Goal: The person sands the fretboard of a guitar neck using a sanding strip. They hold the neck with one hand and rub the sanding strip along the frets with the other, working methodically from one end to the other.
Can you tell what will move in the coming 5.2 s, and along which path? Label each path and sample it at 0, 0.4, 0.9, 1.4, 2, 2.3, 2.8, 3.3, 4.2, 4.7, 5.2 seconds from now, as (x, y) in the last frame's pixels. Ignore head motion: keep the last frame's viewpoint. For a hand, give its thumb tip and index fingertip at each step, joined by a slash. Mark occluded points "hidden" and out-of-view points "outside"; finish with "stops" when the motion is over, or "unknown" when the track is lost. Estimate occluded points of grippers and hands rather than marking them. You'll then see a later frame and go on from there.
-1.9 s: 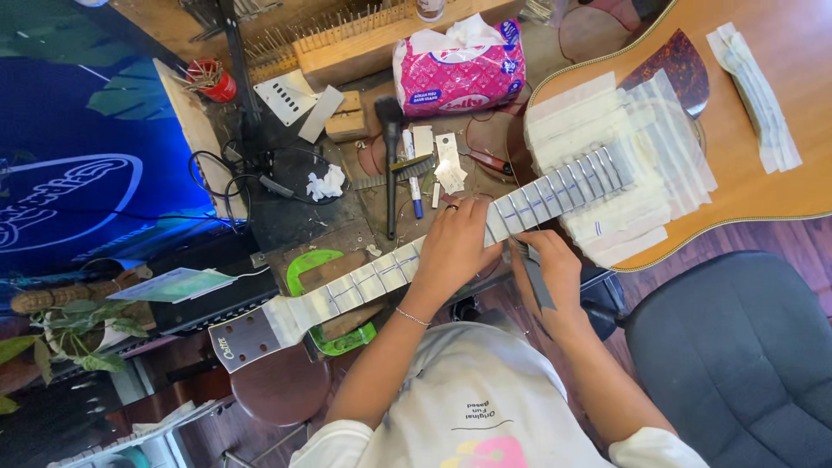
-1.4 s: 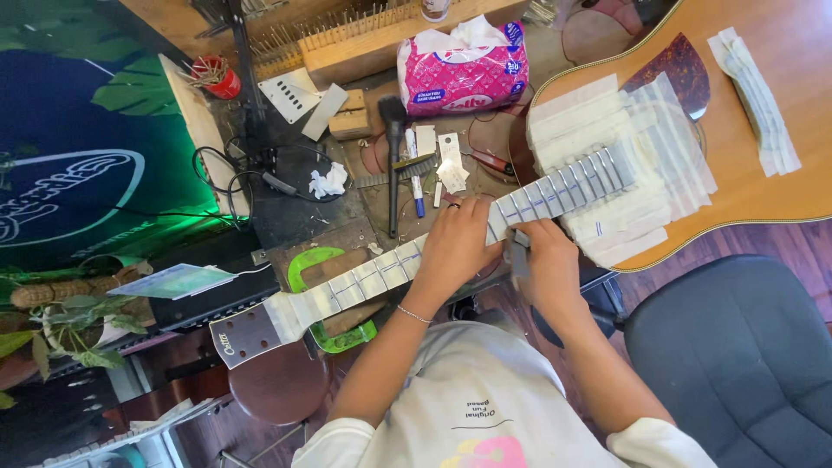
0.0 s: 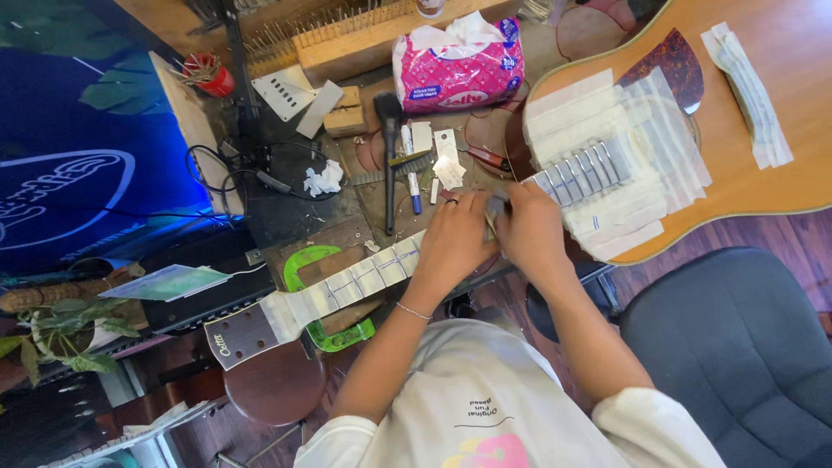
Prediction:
dark gray sanding strip: (494, 213) (554, 274) (494, 218) (534, 268) (548, 281) (533, 254) (529, 229) (508, 210) (510, 208) (523, 251) (504, 270)
right hand: (509, 219)/(508, 204) (519, 251)/(514, 242) (505, 217)/(505, 208) (509, 233)/(508, 226) (508, 261)/(510, 255) (508, 229)/(506, 228) (503, 217)/(514, 233) (498, 208)/(511, 220) (500, 209)/(514, 218) (510, 235)/(523, 241) (518, 250)/(514, 230)

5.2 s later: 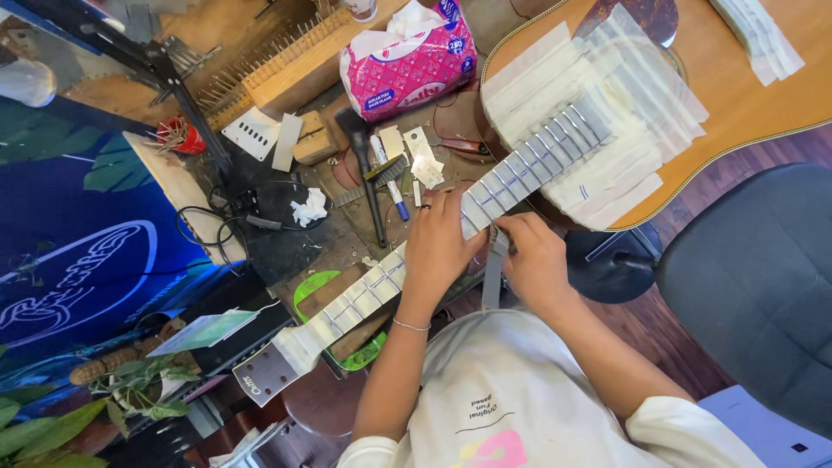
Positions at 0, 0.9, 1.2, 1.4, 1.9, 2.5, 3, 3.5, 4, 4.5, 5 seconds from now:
dark gray sanding strip: (495, 264) (462, 226) (464, 233) (525, 240) (524, 221) (476, 220) (492, 262) (494, 250) (520, 243) (562, 205) (559, 179)
left hand: (482, 235)/(461, 194) (474, 236)/(462, 199) (481, 237)/(465, 197) (484, 229)/(460, 193) (463, 198)/(462, 177) (474, 226)/(438, 199) (464, 235)/(440, 217) (473, 234)/(458, 220) (464, 230)/(458, 221) (480, 203)/(481, 202) (488, 213)/(491, 211)
right hand: (507, 240)/(496, 222) (482, 212)/(476, 200) (490, 214)/(491, 209) (520, 250)/(519, 240) (478, 200)/(474, 196) (490, 233)/(475, 227) (488, 231)/(472, 227) (497, 243)/(473, 231) (512, 228)/(483, 230) (502, 216)/(494, 202) (506, 202)/(501, 201)

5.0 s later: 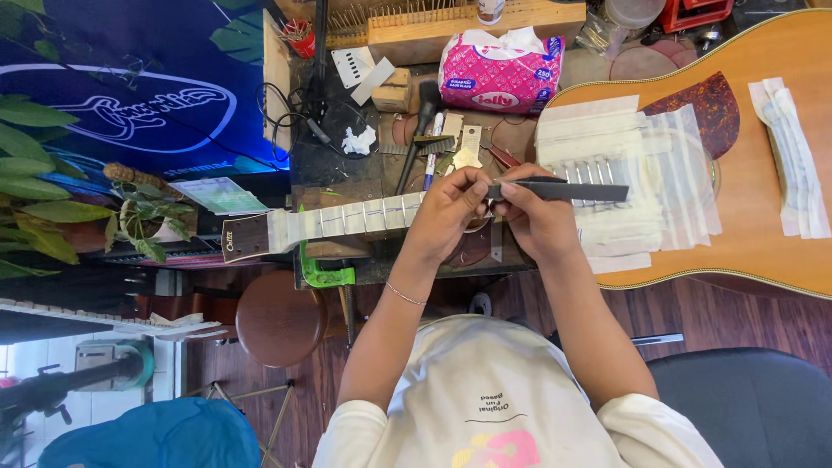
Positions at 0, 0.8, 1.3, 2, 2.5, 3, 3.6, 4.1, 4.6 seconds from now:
dark gray sanding strip: (556, 191) (553, 184) (570, 183) (577, 186) (548, 203) (531, 211) (494, 251) (478, 242) (475, 203)
left hand: (486, 187)/(490, 189) (489, 189)/(486, 179) (504, 192)/(501, 183) (503, 170)/(506, 169) (492, 164)/(495, 169) (480, 170)/(483, 174) (462, 216)/(463, 176) (461, 218)/(460, 171) (450, 211)/(459, 168)
right hand: (506, 188)/(502, 188) (505, 182)/(506, 181) (519, 184)/(517, 176) (537, 168)/(532, 170) (501, 163)/(500, 161) (481, 174)/(487, 170) (474, 214)/(471, 210) (470, 208)/(474, 208) (470, 183)/(473, 189)

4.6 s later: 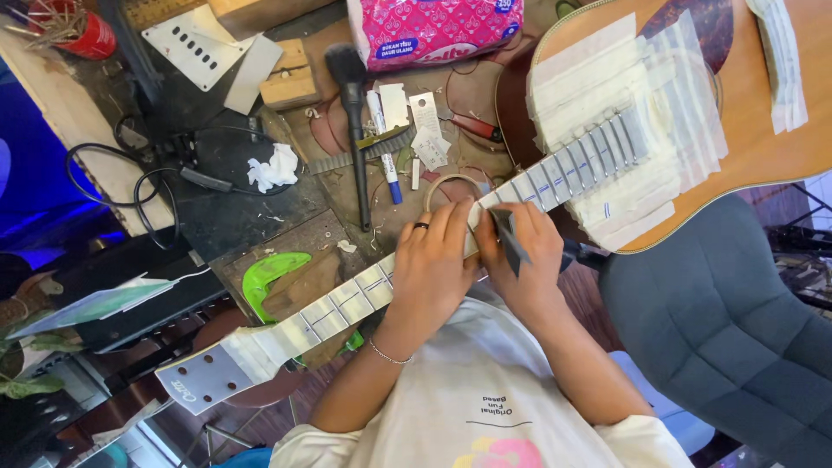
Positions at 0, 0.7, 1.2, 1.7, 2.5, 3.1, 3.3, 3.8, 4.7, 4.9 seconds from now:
dark gray sanding strip: (508, 238) (507, 247) (494, 222) (501, 231) (498, 226) (527, 276) (496, 213) (513, 242) (510, 241) (524, 276)
right hand: (489, 213)/(495, 218) (489, 221)/(497, 223) (481, 207)/(491, 213) (481, 213)/(496, 210) (489, 239)/(499, 206) (495, 234)/(501, 235) (482, 210)/(493, 208) (485, 218)/(494, 220) (488, 221)/(500, 220) (499, 240)/(505, 242)

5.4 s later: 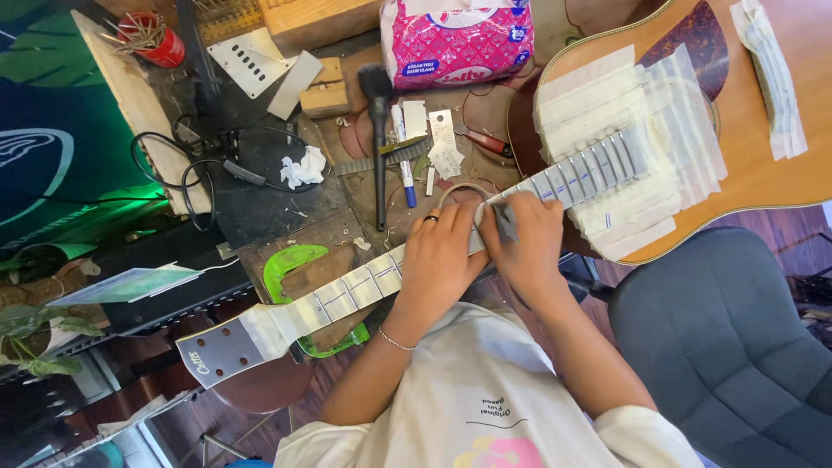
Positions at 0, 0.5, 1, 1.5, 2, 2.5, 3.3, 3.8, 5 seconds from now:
dark gray sanding strip: (504, 222) (508, 226) (526, 259) (513, 241) (505, 226) (523, 265) (528, 269) (515, 243) (521, 256)
right hand: (489, 215)/(501, 214) (489, 213)/(500, 208) (495, 232)/(505, 229) (493, 221)/(502, 222) (489, 217)/(502, 209) (498, 232)/(507, 233) (499, 232)/(507, 234) (495, 222)/(504, 223) (500, 222)/(504, 226)

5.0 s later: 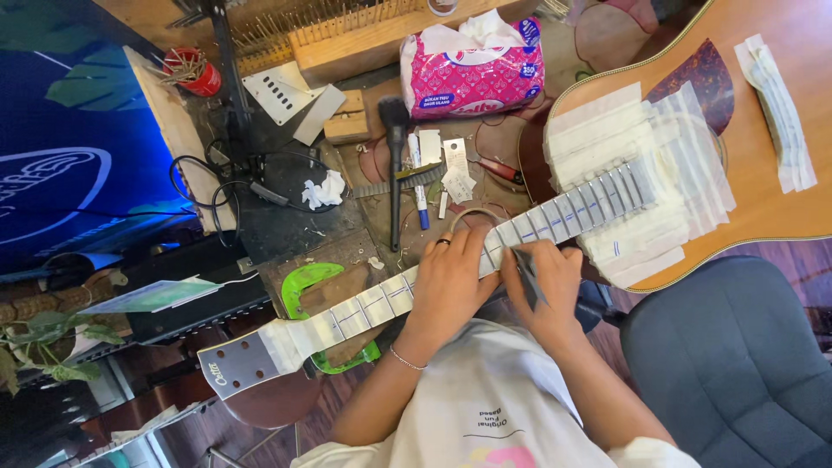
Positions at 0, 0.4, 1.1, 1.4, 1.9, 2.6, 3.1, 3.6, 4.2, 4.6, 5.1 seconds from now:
dark gray sanding strip: (528, 279) (531, 286) (539, 288) (521, 256) (537, 290) (544, 314) (547, 299) (554, 300) (542, 307) (542, 303) (518, 281)
right hand: (508, 247)/(512, 250) (510, 252)/(516, 254) (508, 255)/(516, 256) (500, 241)/(513, 240) (511, 260)/(518, 262) (520, 268)/(520, 261) (520, 265)/(516, 259) (522, 261)/(515, 255) (521, 265)/(513, 254) (517, 264)/(509, 254) (520, 251)/(506, 243)

